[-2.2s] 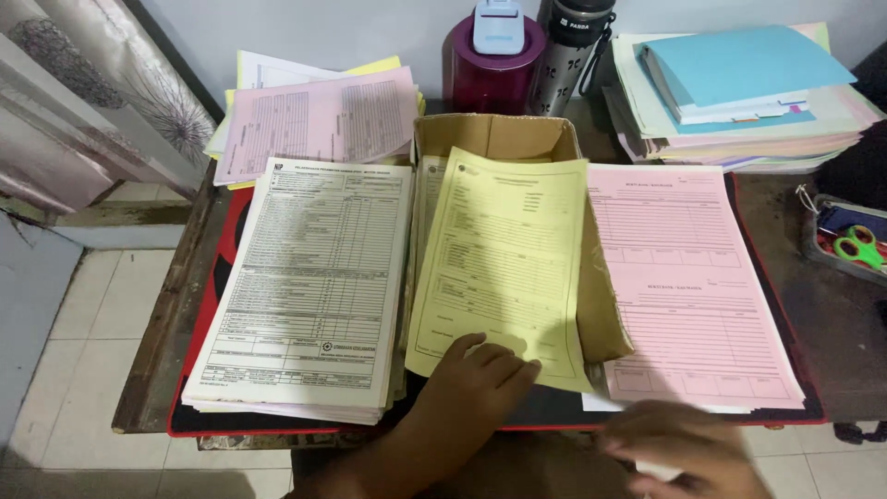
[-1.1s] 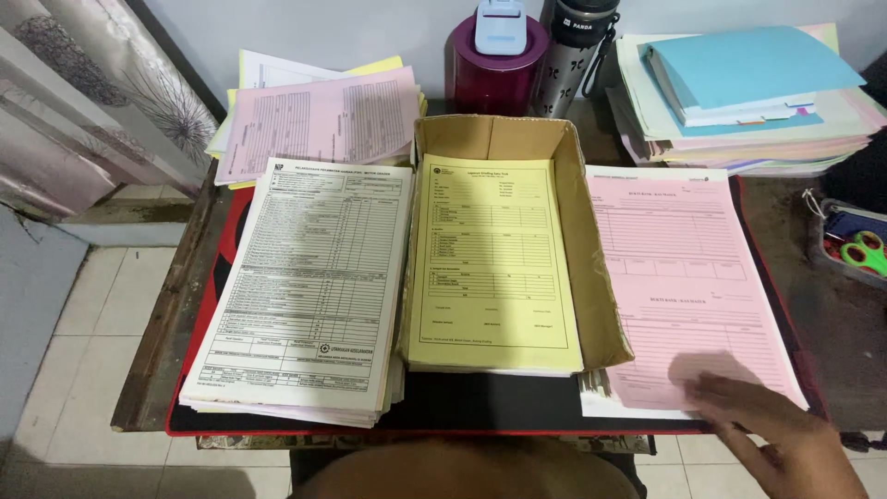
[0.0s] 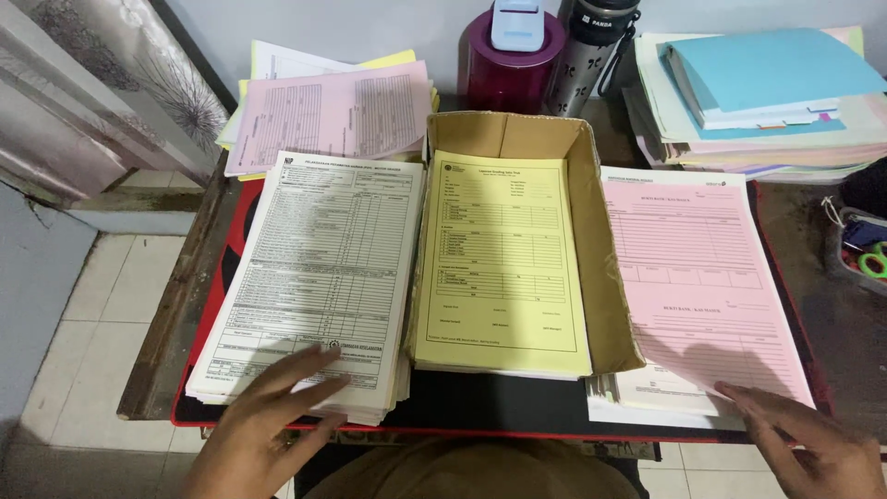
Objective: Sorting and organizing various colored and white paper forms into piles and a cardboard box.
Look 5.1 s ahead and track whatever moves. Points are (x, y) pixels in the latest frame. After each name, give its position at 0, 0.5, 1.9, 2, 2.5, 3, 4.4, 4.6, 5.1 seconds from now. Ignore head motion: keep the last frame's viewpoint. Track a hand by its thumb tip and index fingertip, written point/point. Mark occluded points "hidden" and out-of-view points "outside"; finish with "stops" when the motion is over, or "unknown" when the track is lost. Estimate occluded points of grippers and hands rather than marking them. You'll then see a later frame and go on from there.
pink voucher form: (693, 288) (694, 286) (696, 278) (704, 271) (615, 259) (526, 266) (505, 263) stops
white checklist form: (319, 273) (319, 273) (324, 276) (323, 274) (325, 272) (329, 272) (324, 269) (315, 260) (426, 240)
left hand: (338, 420)/(349, 382) (338, 420)/(347, 383) (330, 411)/(333, 378) (331, 411)/(334, 378) (335, 404)/(340, 404) (341, 406)/(354, 396) (304, 397)/(315, 371) (248, 368)/(246, 350) (441, 387)/(457, 362)
right hand: (752, 418)/(728, 388) (745, 413)/(721, 385) (765, 394)/(749, 357) (805, 390)/(792, 349) (696, 389)/(676, 365) (518, 377)/(505, 357) (498, 432)/(487, 426) (482, 426)/(476, 424) (485, 421)/(482, 417)

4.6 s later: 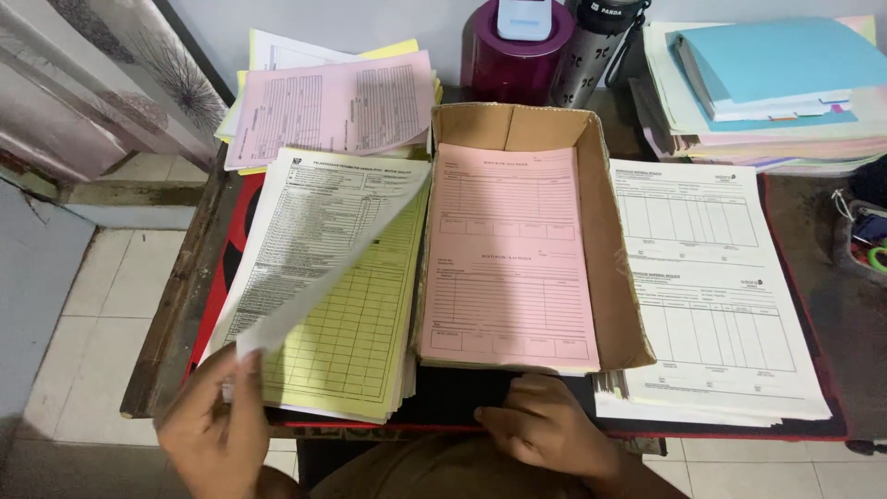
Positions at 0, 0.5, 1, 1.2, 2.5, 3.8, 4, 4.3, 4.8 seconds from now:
white checklist form: (319, 252) (432, 232) (498, 247) (508, 259) stops
yellow form with black bar: (346, 326) (346, 326) (346, 326) (346, 326) (346, 326) (327, 269) (329, 265) stops
left hand: (253, 360)/(252, 342) (447, 378)/(463, 354) (540, 387)/(553, 358) (545, 383)/(559, 355) (520, 382)/(526, 344) (336, 390)/(343, 374) (334, 381)/(334, 361) (331, 374)/(323, 354) (306, 364)/(308, 360)
right hand: (486, 417)/(481, 415) (489, 412)/(487, 408) (495, 420)/(515, 426) (499, 431)/(517, 433) (529, 468)/(521, 452) (524, 440)/(517, 430) (524, 437)/(521, 431) stops

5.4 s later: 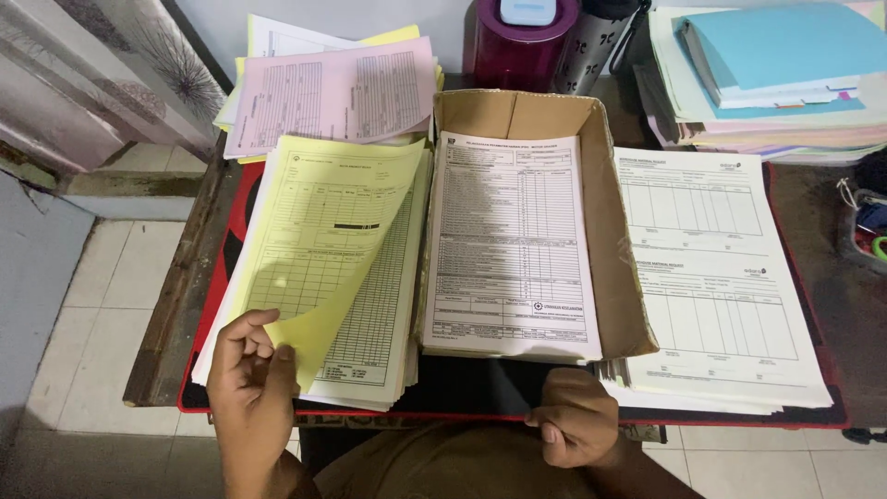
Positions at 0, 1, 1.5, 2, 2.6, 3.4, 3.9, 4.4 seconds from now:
left hand: (286, 350)/(277, 319) (284, 352)/(283, 315) (297, 343)/(298, 317) (303, 345)/(301, 333) (310, 351)/(303, 342) (326, 361)/(315, 345) (300, 349)/(294, 341) (296, 350)/(284, 341)
right hand: (544, 425)/(530, 421) (693, 409)/(687, 358) (728, 406)/(709, 382) (736, 405)/(719, 382) (734, 391)/(727, 374) (721, 393)/(708, 372) (774, 379)/(765, 366) (785, 368)/(782, 357)

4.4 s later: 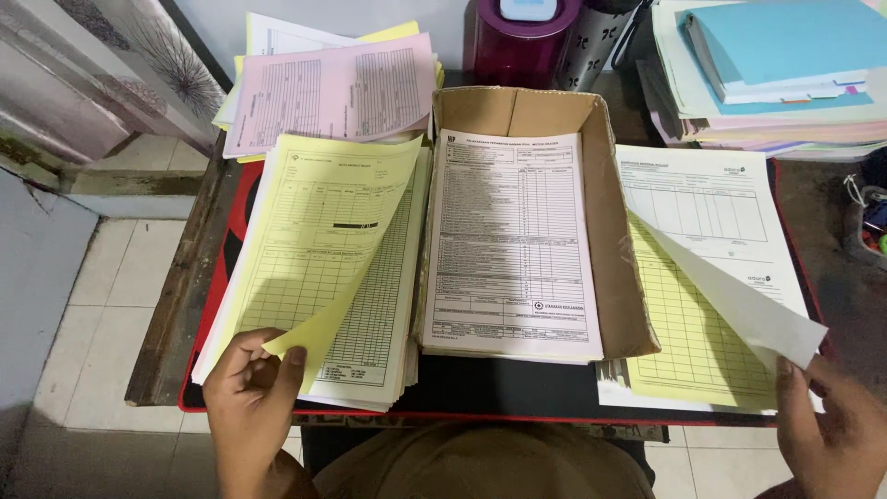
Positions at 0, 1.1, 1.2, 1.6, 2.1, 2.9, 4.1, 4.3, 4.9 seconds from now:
yellow form with black bar: (324, 249) (323, 251) (324, 246) (342, 247) (518, 282) (505, 238) (507, 140) (507, 140) hidden
white two-part receipt form: (721, 263) (708, 265) (708, 265) (709, 264) (776, 257) (615, 258) (504, 255) (501, 246) (501, 246)
left hand: (297, 350)/(285, 341) (317, 356)/(331, 329) (306, 349)/(317, 323) (350, 410)/(360, 351) (566, 375)/(567, 370) (545, 370)/(538, 304) (396, 425)/(400, 405) (382, 409)/(386, 389) (360, 408)/(351, 364)
right hand: (787, 364)/(785, 353) (722, 390)/(709, 357) (720, 394)/(703, 355) (747, 375)/(739, 352) (841, 360)/(846, 321) (628, 376)/(613, 355) (501, 364)/(484, 341) (501, 381)/(481, 334) (658, 402)/(657, 384)

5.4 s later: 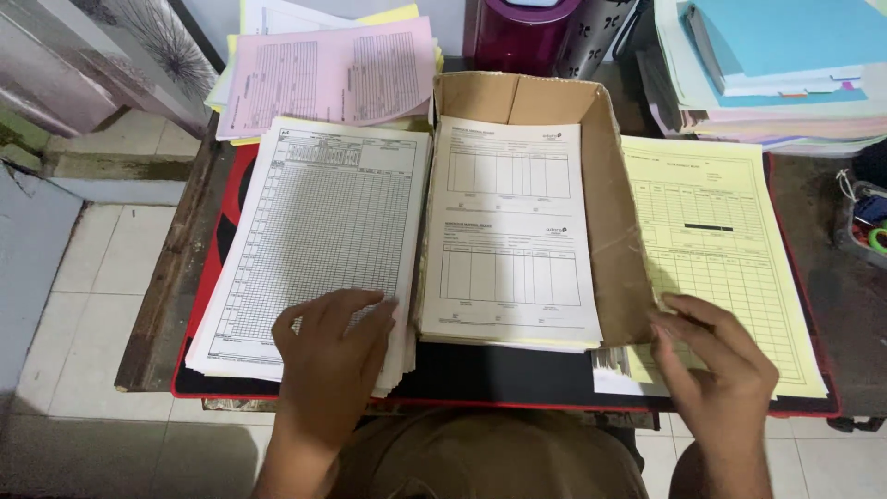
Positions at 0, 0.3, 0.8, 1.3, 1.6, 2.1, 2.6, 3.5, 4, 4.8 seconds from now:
yellow form with black bar: (714, 261) (714, 261) (714, 261) (714, 261) (709, 259) (713, 255) (710, 254) (724, 245) (612, 225) (509, 231)
left hand: (385, 322)/(397, 304) (403, 338)/(414, 323) (428, 358)/(424, 331) (332, 405)/(331, 355) (314, 396)/(323, 357) (292, 372)/(301, 343) (309, 382)/(301, 363) (304, 359)/(318, 317) (308, 360)/(326, 318) (312, 359)/(327, 324)
right hand: (655, 327)/(657, 312) (650, 321)/(648, 306) (631, 336)/(630, 312) (694, 404)/(687, 346) (721, 394)/(704, 369) (756, 372)/(748, 352) (715, 385)/(702, 357) (828, 334)/(816, 317) (624, 341)/(623, 316) (473, 352)/(470, 295)

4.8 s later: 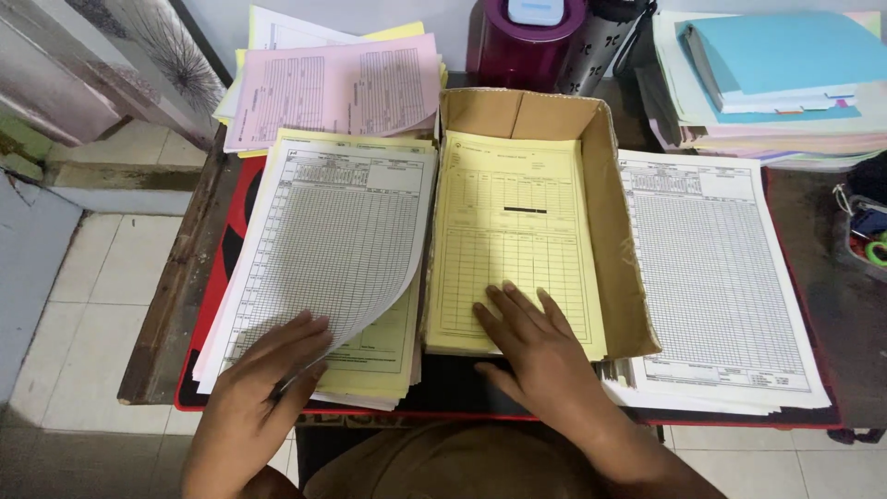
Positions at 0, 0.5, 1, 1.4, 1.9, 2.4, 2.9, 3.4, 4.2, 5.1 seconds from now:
yellow form with black bar: (514, 244) (515, 143) (515, 143) (515, 143) (515, 143) (515, 143) hidden hidden hidden hidden
white dense grid form: (330, 255) (290, 249) (473, 282) (516, 246) (522, 260) (518, 267) (520, 245) stops
left hand: (316, 371)/(331, 336) (258, 345)/(270, 368) (487, 359)/(505, 329) (537, 368)/(545, 340) (524, 362)/(536, 333) (525, 388)/(532, 331) (516, 363)/(527, 318) (513, 356)/(522, 319) (509, 362)/(527, 318) (514, 360)/(523, 309)
right hand: (477, 365)/(475, 308) (500, 368)/(499, 330) (512, 375)/(514, 362) (528, 408)/(527, 403) (530, 422)/(526, 412) (534, 428)/(528, 418) (541, 434)/(530, 420) stops

